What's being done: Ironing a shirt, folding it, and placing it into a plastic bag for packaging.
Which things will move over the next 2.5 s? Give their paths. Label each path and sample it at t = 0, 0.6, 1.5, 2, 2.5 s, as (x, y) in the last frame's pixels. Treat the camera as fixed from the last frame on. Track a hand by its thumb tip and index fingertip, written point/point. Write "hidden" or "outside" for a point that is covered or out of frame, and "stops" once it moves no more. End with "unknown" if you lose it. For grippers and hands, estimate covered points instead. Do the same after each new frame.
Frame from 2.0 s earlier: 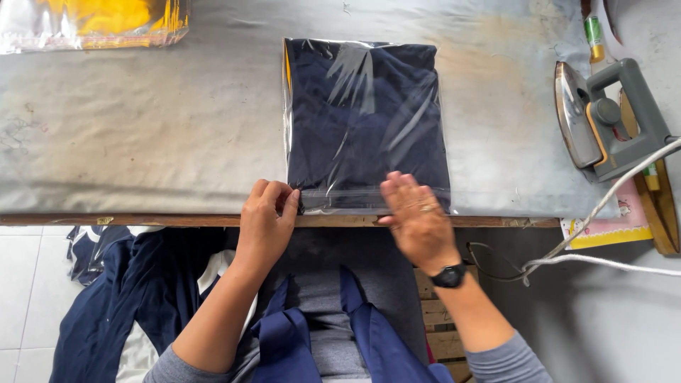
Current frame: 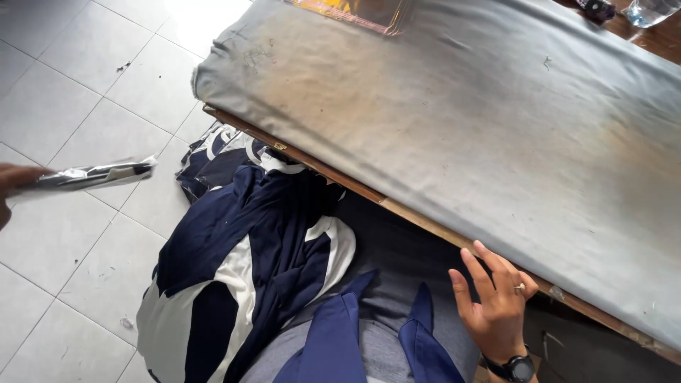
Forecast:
navy and white long-sleeve shirt: (247, 261) (247, 261) (267, 233) (370, 286) (472, 223)
left hand: (11, 201)/(51, 171) (142, 130)/(142, 75) (273, 261)/(277, 253) (349, 315)/(361, 247) (370, 119)/(395, 90)
right hand: (454, 270)/(462, 254) (454, 280)/(461, 263) (414, 287)/(417, 264) (531, 297)/(507, 273) outside

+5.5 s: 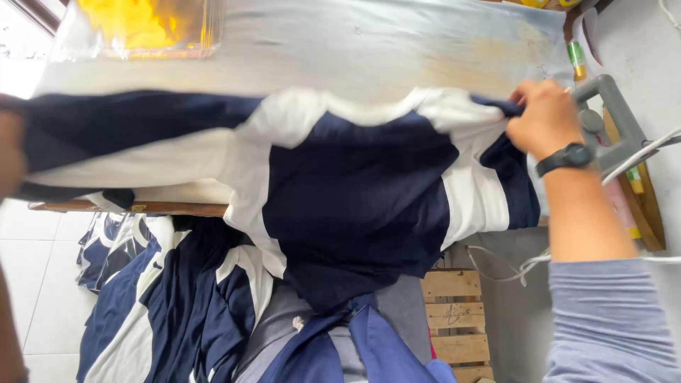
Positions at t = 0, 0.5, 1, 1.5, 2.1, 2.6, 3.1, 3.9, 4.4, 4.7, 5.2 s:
navy and white long-sleeve shirt: (356, 197) (352, 201) (347, 216) (356, 182) (345, 169) (335, 181) (334, 176) (335, 174) (334, 182) (351, 180) (361, 186)
right hand: (526, 117)/(514, 103) (384, 145)/(378, 129) (382, 184)/(384, 179) (410, 91)/(429, 60) (356, 194)/(363, 154) (322, 113)/(316, 100) (349, 81)/(347, 83) (361, 78)/(359, 81) (362, 97)/(360, 95) (529, 195)/(538, 199) (526, 365)/(539, 358)

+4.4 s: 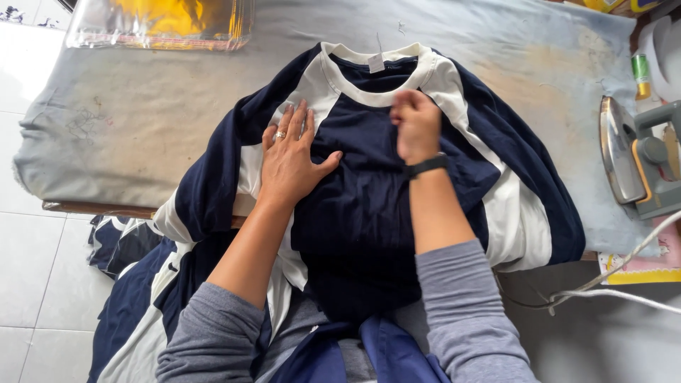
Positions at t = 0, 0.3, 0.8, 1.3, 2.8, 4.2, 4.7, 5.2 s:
navy and white long-sleeve shirt: (362, 191) (380, 190) (397, 206) (386, 197) (389, 208) hidden hidden (364, 268)
left hand: (342, 157)/(312, 114) (337, 154)/(310, 112) (352, 245)/(363, 232) (313, 324)/(325, 303) (292, 320)/(327, 318) unknown
right hand: (398, 99)/(396, 98) (572, 223)/(582, 229) outside/(551, 380) (461, 262)/(467, 254) (488, 304)/(475, 282) unknown

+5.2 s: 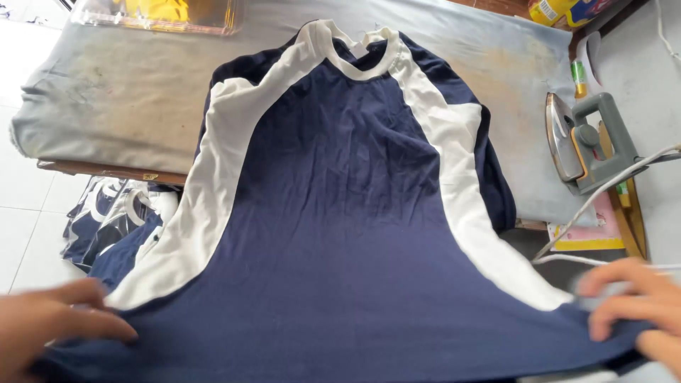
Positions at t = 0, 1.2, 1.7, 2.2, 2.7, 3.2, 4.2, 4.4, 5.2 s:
navy and white long-sleeve shirt: (340, 213) (341, 182) (199, 197) (250, 207) (273, 223) (220, 188) (227, 186) (225, 186) (220, 191)
gray corded clothes iron: (585, 140) (585, 140) (585, 140) (585, 140) (585, 140) (585, 140) (578, 127) (574, 123) (387, 68)
left hand: (50, 369)/(131, 330) (240, 94)/(241, 78) unknown
right hand: (641, 331)/(605, 339) (523, 178)/(523, 183) (504, 107)/(513, 112) (502, 155)/(503, 146) (609, 200)/(612, 184) (538, 122)/(550, 117) (587, 109)/(614, 116) (565, 99)/(597, 110) (365, 114)/(399, 101)

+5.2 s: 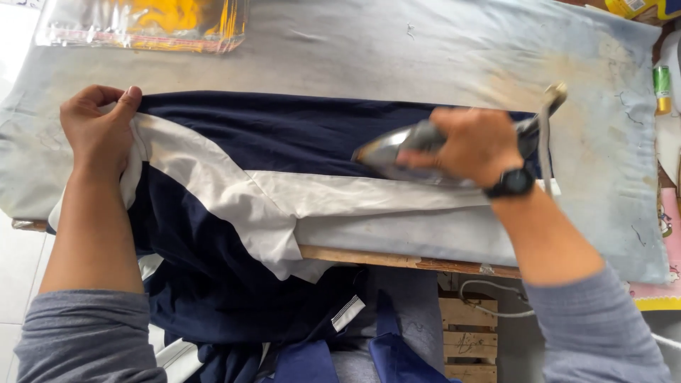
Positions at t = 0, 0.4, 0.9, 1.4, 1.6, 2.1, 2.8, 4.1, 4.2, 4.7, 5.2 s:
gray corded clothes iron: (442, 149) (355, 113) (286, 136) (260, 119) (258, 114) (369, 161) (541, 171) (345, 174) (324, 154) (322, 113) (541, 141)
right hand: (397, 160)/(439, 142) (315, 106)/(365, 94) (240, 140)/(287, 119) (197, 106)/(239, 92) (191, 96)/(232, 79) (311, 132)/(358, 129) (509, 119)/(560, 138) (300, 174)/(351, 148) (280, 154)/(332, 130) (277, 86)/(325, 79) (503, 127)/(541, 116)

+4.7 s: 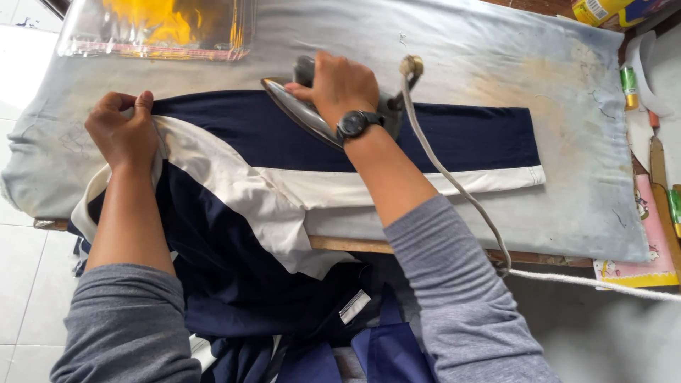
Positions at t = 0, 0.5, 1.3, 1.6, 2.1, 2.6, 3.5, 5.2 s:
navy and white long-sleeve shirt: (239, 234) (232, 232) (231, 233) (236, 232) (234, 230) (227, 230) (234, 231) (386, 371)
gray corded clothes iron: (330, 106) (520, 131) (447, 164) (351, 139) (360, 107) (552, 130) (613, 152) (613, 152)
left hand: (147, 92)/(141, 107) (146, 92)/(140, 106) (143, 91)/(137, 105) (144, 91)/(138, 106) (140, 89)/(135, 106) (136, 87)/(131, 104) (148, 99)/(141, 113) (222, 320)/(238, 296)
right hand: (283, 88)/(327, 82) (489, 122)/(523, 112) (408, 183)/(438, 157) (304, 149)/(349, 123) (314, 102)/(358, 83) (519, 98)/(570, 110) (449, 144)/(457, 113) unknown

